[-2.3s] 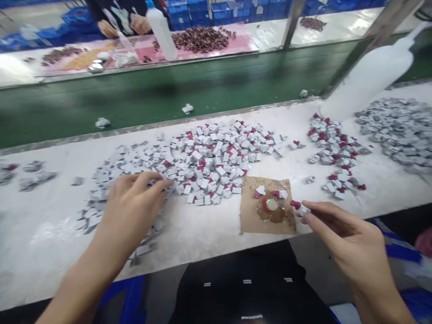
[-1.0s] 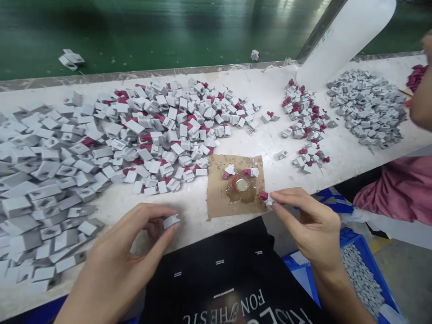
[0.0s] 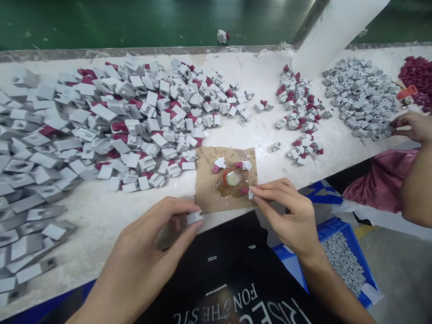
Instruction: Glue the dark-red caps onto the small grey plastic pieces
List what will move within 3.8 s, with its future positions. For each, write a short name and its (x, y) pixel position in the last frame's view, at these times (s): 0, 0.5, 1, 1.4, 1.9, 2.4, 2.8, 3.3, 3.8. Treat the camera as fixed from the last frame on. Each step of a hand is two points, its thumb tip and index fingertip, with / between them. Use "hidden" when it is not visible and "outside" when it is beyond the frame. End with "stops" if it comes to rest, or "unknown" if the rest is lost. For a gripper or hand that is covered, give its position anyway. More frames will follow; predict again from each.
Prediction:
grey piece with dark-red cap: (248, 192) (282, 170) (270, 167) (253, 169) (229, 149) (120, 68) hidden hidden hidden
small grey plastic block: (194, 217) (238, 175) (246, 165) (239, 167) (209, 148) (110, 82) hidden hidden hidden
left hand: (199, 219)/(199, 213) (254, 182)/(242, 170) (263, 173)/(256, 160) (260, 178)/(249, 163) (243, 177)/(226, 158) (154, 122)/(134, 100) unknown
right hand: (257, 196)/(248, 195) (285, 173)/(270, 160) (277, 171)/(263, 159) (256, 174)/(257, 161) (227, 158)/(224, 143) unknown

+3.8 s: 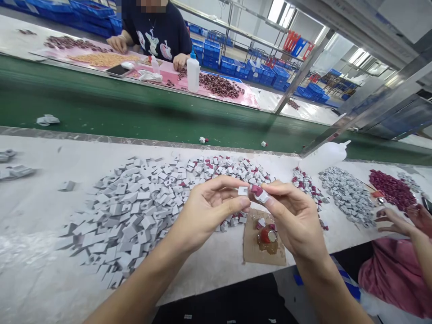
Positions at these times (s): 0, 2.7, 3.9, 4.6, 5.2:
grey piece with dark-red cap: hidden hidden (306, 241) (304, 230) (299, 230)
left hand: (259, 207)/(250, 190) (200, 199)/(196, 191) (186, 217)/(186, 217) (214, 251)/(215, 240) (224, 248)/(217, 242)
right hand: (263, 197)/(262, 189) (291, 181)/(286, 180) (304, 244)/(301, 238) (305, 234)/(298, 225) (302, 235)/(301, 233)

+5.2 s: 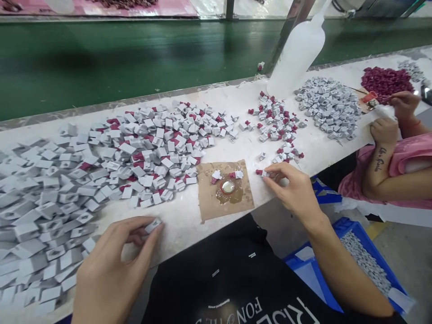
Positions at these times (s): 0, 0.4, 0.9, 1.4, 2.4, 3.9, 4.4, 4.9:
grey piece with dark-red cap: (262, 173) (259, 175) (236, 191) (233, 191) (227, 154) (145, 65) (87, 70) (87, 70)
small grey plastic block: (153, 225) (156, 217) (170, 219) (174, 216) (205, 158) (144, 72) (84, 75) (84, 75)
grey piece with dark-red cap: (261, 67) (261, 67) (261, 67) (261, 67) (261, 67) (185, 72) (225, 124) (267, 178)
left hand: (162, 224)/(154, 221) (166, 220)/(163, 210) (170, 222)/(174, 222) (178, 222)/(175, 225) (217, 162)/(216, 158) (160, 87)/(150, 79) (63, 155)/(80, 150) (63, 155)/(72, 157)
right hand: (265, 177)/(264, 176) (264, 180)/(262, 177) (247, 195)/(237, 192) (243, 196)/(233, 193) (232, 162)/(233, 152) (187, 78)/(179, 74) unknown

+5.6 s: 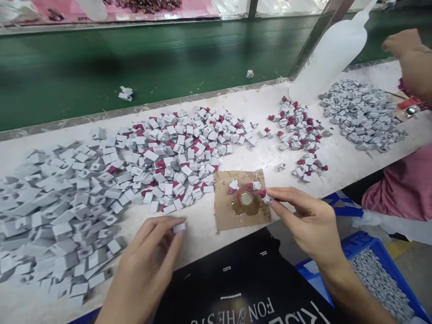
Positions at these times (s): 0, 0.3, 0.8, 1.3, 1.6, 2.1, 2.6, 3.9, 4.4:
grey piece with dark-red cap: (265, 195) (256, 205) (266, 197) (267, 185) (255, 181) (171, 63) (23, 66) stops
small grey plastic block: (179, 228) (185, 228) (226, 210) (251, 183) (245, 181) (164, 61) (12, 71) stops
grey piece with dark-red cap: (250, 74) (250, 74) (250, 74) (250, 74) (250, 74) (250, 74) (233, 102) (275, 194) (274, 192)
left hand: (181, 231)/(186, 224) (188, 231)/(188, 225) (231, 213)/(228, 204) (256, 186)/(258, 180) (247, 186)/(254, 184) (184, 93)/(177, 89) (126, 131)/(131, 128) (103, 171)/(113, 167) (113, 147)/(107, 147)
right hand: (271, 200)/(265, 195) (264, 208)/(255, 205) (266, 200)/(265, 192) (265, 186)/(265, 177) (252, 188)/(249, 180) (207, 84)/(197, 71) (230, 116)/(233, 111) (281, 198)/(279, 191) (280, 192)/(279, 187)

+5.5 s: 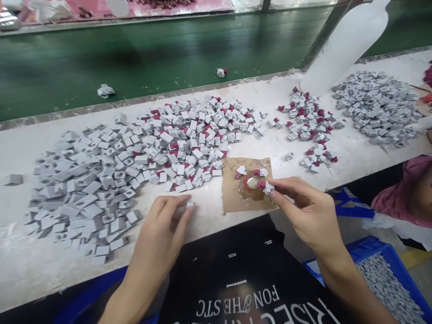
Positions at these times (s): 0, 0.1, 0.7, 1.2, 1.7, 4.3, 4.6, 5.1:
grey piece with dark-red cap: (265, 186) (264, 184) (261, 186) (260, 185) (270, 170) (141, 82) stops
small grey plastic block: (190, 205) (186, 207) (193, 212) (193, 211) (250, 170) (133, 78) stops
grey piece with dark-red cap: (221, 73) (221, 73) (221, 73) (221, 73) (221, 73) hidden (278, 177) (285, 178)
small grey plastic block: hidden hidden hidden hidden hidden hidden (110, 126) (191, 208)
left hand: (192, 208)/(192, 200) (191, 210)/(193, 198) (191, 217)/(198, 207) (197, 219)/(199, 207) (260, 175)/(260, 165) (121, 122)/(111, 119) (121, 127)/(118, 127) (192, 215)/(193, 206)
right hand: (270, 191)/(266, 183) (268, 189)/(265, 181) (268, 190)/(262, 182) (266, 190)/(261, 183) (271, 174)/(273, 163) unknown

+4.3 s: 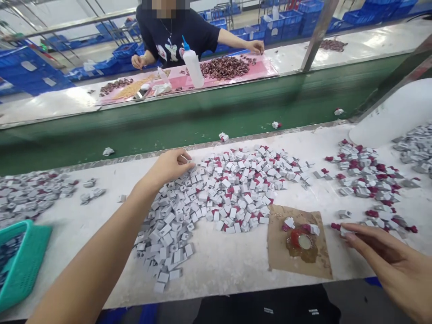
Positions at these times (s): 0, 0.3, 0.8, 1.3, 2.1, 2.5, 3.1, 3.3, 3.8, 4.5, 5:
grey piece with dark-red cap: hidden (337, 236) (351, 243) (344, 254) (339, 252) (339, 250) (256, 146) (238, 130) (226, 132) stops
small grey plastic block: hidden (199, 174) (246, 252) (281, 252) (313, 249) (338, 254) (246, 145) (240, 142) (223, 135) stops
grey piece with dark-red cap: (276, 124) (276, 124) (276, 124) (276, 124) (276, 124) (276, 124) (276, 124) (279, 131) (291, 153) (325, 222) (362, 264)
left hand: (198, 165)/(192, 162) (207, 176)/(200, 173) (244, 259)/(244, 248) (282, 255)/(270, 242) (306, 244)/(303, 236) (327, 245)/(326, 236) (250, 149)/(250, 148) (237, 134)/(236, 134) (223, 134)/(216, 136) (310, 212)/(300, 215) (240, 245)/(242, 234)

